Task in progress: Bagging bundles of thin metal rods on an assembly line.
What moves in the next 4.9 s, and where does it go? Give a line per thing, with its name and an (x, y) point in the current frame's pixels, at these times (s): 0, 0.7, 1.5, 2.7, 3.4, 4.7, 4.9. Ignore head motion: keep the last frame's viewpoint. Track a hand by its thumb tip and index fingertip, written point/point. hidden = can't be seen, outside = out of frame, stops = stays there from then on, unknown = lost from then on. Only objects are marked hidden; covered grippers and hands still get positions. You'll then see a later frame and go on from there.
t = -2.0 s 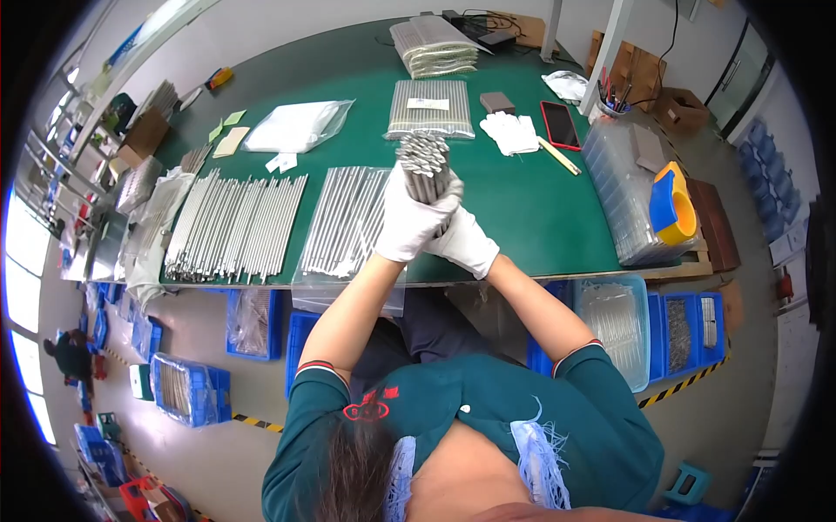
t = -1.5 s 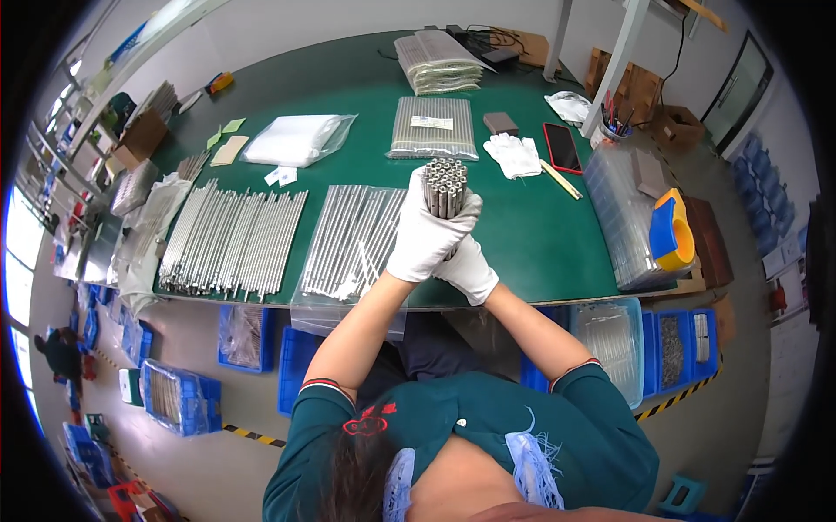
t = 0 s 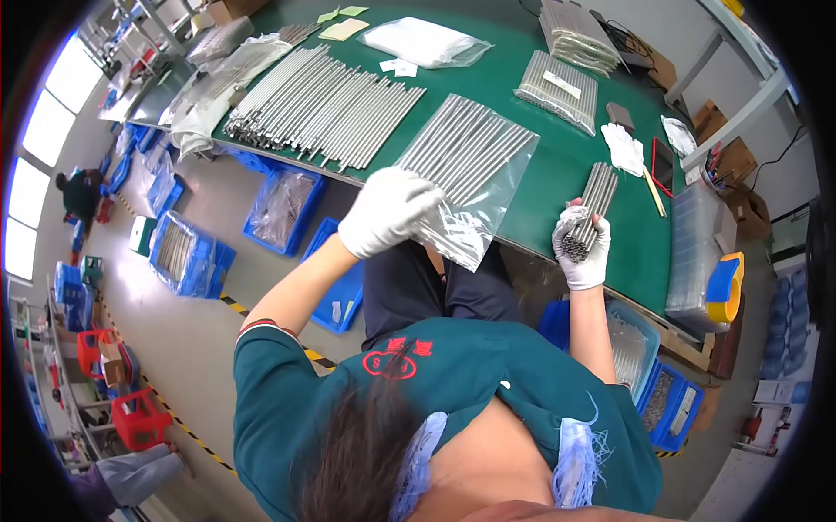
bundle of thin metal rods: (590, 210) (569, 262) (496, 153) hidden hidden hidden hidden
clear plastic bag of metal rods: (464, 172) (487, 176) (484, 153) (491, 170) (487, 196) stops
left hand: (426, 217)/(444, 199) (494, 217)/(489, 210) (519, 204)/(518, 194) (531, 227)/(538, 190) (487, 256)/(490, 201) (486, 262)/(498, 208) (484, 257)/(476, 195)
right hand: (598, 217)/(581, 202) (574, 323)/(547, 295) (508, 156)/(486, 159) (538, 236)/(548, 247) (477, 315)/(459, 309) (491, 261)/(470, 294) (491, 261)/(473, 298)

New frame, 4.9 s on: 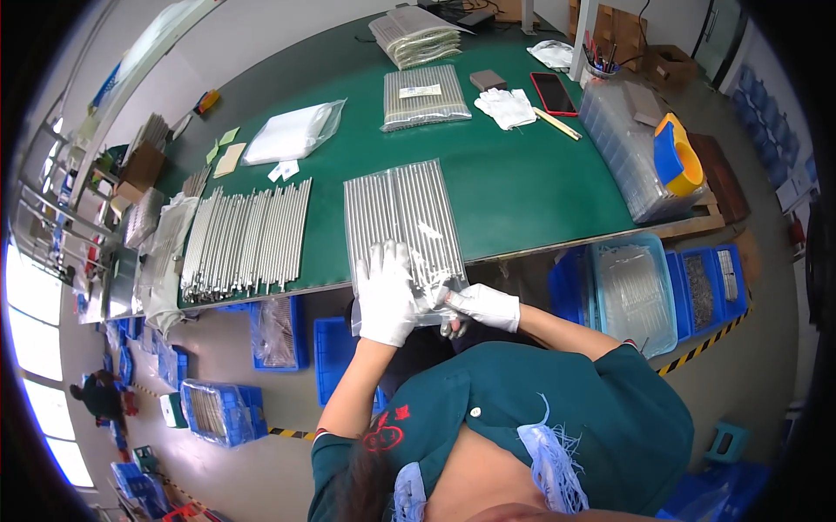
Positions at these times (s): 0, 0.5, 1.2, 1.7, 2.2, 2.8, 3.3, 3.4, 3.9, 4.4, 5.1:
left hand: (438, 289)/(399, 244) (424, 289)/(417, 253) (446, 290)/(412, 250) (428, 287)/(420, 260) (428, 284)/(424, 266) (420, 296)/(416, 269) (440, 284)/(416, 242) (442, 281)/(414, 240) (460, 288)/(454, 238) (446, 263)/(429, 214) (449, 300)/(425, 271)
right hand: (443, 291)/(450, 328) (450, 294)/(462, 330) (451, 297)/(463, 333) (452, 299)/(460, 333) (450, 296)/(459, 332) (453, 296)/(460, 331) (454, 295)/(460, 331) (453, 294)/(460, 331) (450, 291)/(441, 309) (439, 277)/(460, 311) (506, 284)/(478, 311)

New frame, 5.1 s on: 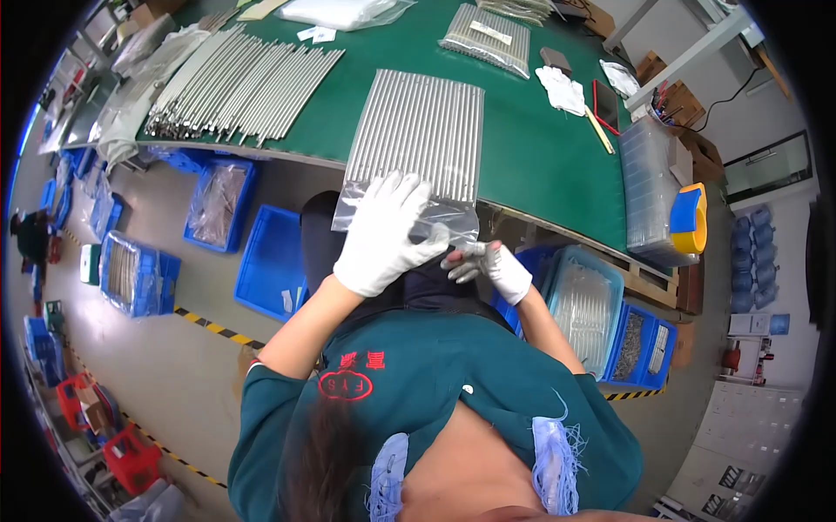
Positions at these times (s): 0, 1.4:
left hand: (436, 230)/(428, 188) (360, 210)/(368, 193)
right hand: (498, 241)/(449, 257) (481, 206)/(488, 184)

